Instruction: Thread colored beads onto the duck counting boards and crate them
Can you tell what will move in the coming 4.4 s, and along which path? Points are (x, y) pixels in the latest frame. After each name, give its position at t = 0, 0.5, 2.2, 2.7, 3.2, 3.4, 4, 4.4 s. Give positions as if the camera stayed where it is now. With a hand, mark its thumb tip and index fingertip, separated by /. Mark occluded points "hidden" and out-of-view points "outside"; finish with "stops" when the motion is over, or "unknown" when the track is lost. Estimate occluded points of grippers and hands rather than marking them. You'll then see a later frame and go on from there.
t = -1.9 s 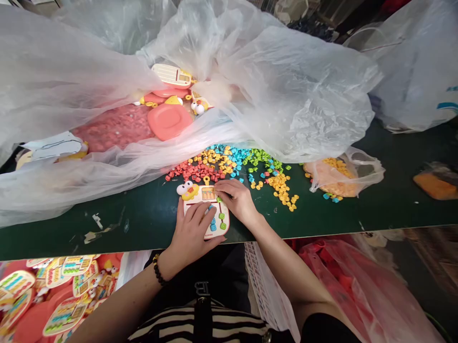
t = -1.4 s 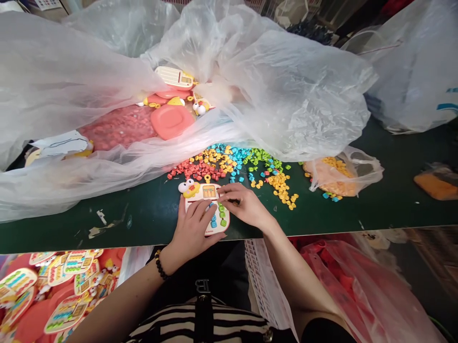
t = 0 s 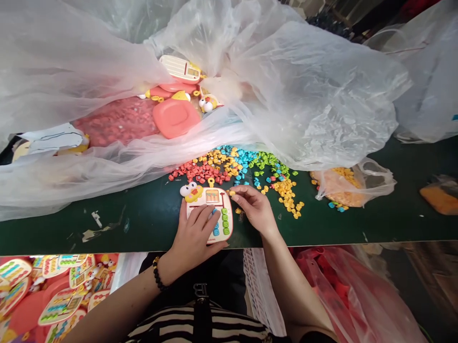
duck counting board: (176, 117) (176, 117) (176, 117) (162, 153) (142, 203) (159, 228) (169, 224) (205, 214)
left hand: (225, 238)/(220, 214) (226, 238)/(222, 213) (128, 157)/(125, 145) unknown
right hand: (232, 194)/(230, 192) (224, 191)/(218, 189) (244, 227)/(231, 221) (250, 225)/(236, 216) (229, 209)/(219, 206) (232, 189)/(223, 185) (186, 184)/(181, 183) (221, 163)/(214, 165)

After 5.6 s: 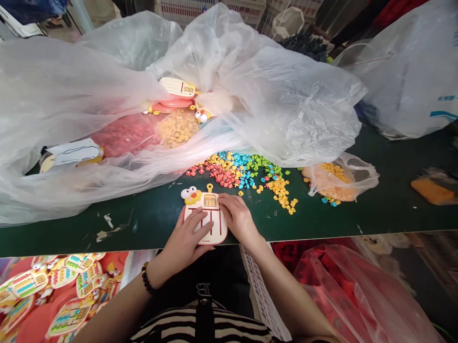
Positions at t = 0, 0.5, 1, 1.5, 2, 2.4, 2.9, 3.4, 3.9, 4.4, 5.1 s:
left hand: (210, 242)/(213, 224) (213, 245)/(208, 223) (213, 246)/(205, 214) (213, 241)/(206, 214) (218, 243)/(201, 217) (207, 240)/(195, 215) (216, 242)/(215, 221) (217, 240)/(214, 216) (217, 239)/(212, 211) (216, 240)/(204, 206) (219, 239)/(210, 208)
right hand: (221, 203)/(213, 200) (196, 210)/(188, 213) (230, 184)/(226, 183) (218, 200)/(210, 194) (216, 217)/(209, 206) (208, 221)/(192, 211) (228, 182)/(223, 179) (229, 192)/(222, 190) (225, 206)/(217, 206) (233, 191)/(225, 189) (225, 195)/(217, 194)

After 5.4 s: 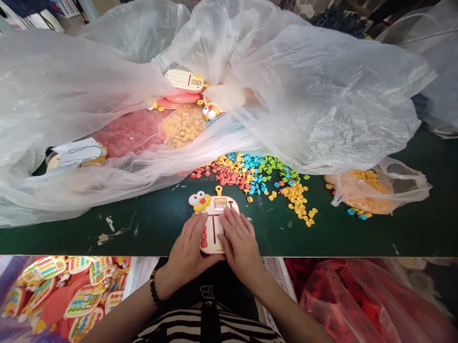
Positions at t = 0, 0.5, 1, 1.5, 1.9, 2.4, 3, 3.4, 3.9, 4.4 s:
left hand: (220, 248)/(206, 214) (219, 246)/(205, 215) (225, 244)/(224, 218) (228, 247)/(222, 224) (227, 240)/(215, 205) (226, 245)/(225, 220) (228, 245)/(216, 207) (227, 242)/(215, 204) (227, 245)/(218, 205) (245, 255)/(241, 213)
right hand: (223, 230)/(217, 210) (216, 235)/(200, 219) (254, 195)/(249, 192) (231, 200)/(223, 192) (220, 223)/(209, 209) (241, 191)/(236, 188) (231, 213)/(224, 202) (220, 221)/(211, 196) (229, 206)/(221, 206) (242, 182)/(240, 181)

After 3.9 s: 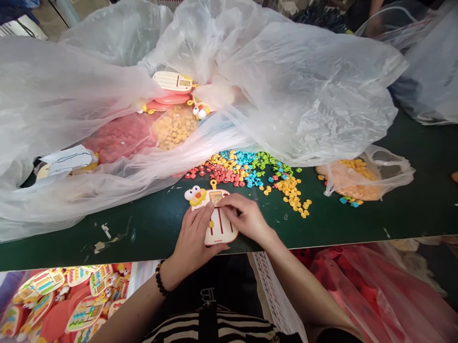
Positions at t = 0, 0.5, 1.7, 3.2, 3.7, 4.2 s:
left hand: (225, 242)/(214, 203) (243, 250)/(237, 209) (218, 243)/(204, 209) (220, 241)/(213, 212) (223, 240)/(206, 207) (224, 238)/(205, 206)
right hand: (225, 203)/(217, 204) (237, 179)/(235, 178) (222, 195)/(216, 194) (223, 209)/(217, 199) (219, 206)/(212, 200) (206, 218)/(202, 220)

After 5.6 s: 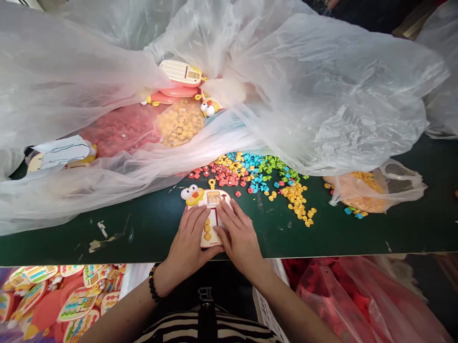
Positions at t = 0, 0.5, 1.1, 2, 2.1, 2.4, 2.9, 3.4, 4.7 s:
blue bead: hidden hidden (254, 190) (223, 234) (220, 238) stops
left hand: (221, 242)/(212, 210) (223, 244)/(208, 206) (220, 245)/(216, 217) (223, 240)/(217, 212) (225, 242)/(216, 211) (234, 244)/(228, 213) (232, 242)/(228, 219) (223, 237)/(224, 213) (230, 243)/(227, 213)
right hand: (218, 223)/(214, 205) (215, 227)/(204, 204) (261, 190)/(253, 186) (223, 222)/(216, 203) (232, 212)/(226, 195) (254, 191)/(251, 186) (225, 207)/(220, 192) (219, 227)/(216, 207) (240, 207)/(228, 200)

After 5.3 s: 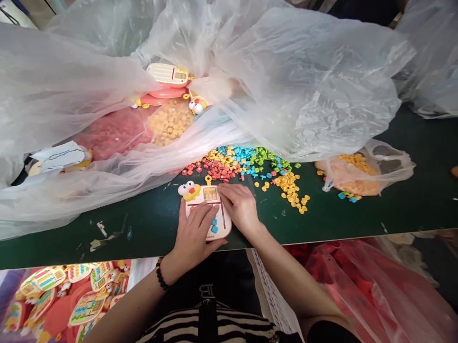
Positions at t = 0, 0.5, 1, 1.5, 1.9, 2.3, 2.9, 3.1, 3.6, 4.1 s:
green bead: hidden hidden hidden hidden hidden hidden hidden (267, 161) (224, 187) (235, 183)
right hand: (223, 192)/(217, 189) (220, 216)/(206, 207) (260, 166)/(254, 165) (221, 199)/(216, 193) (256, 170)/(253, 166) (217, 192)/(208, 191) (259, 162)/(255, 159) (266, 164)/(262, 161) (225, 190)/(216, 185) (233, 183)/(232, 180)

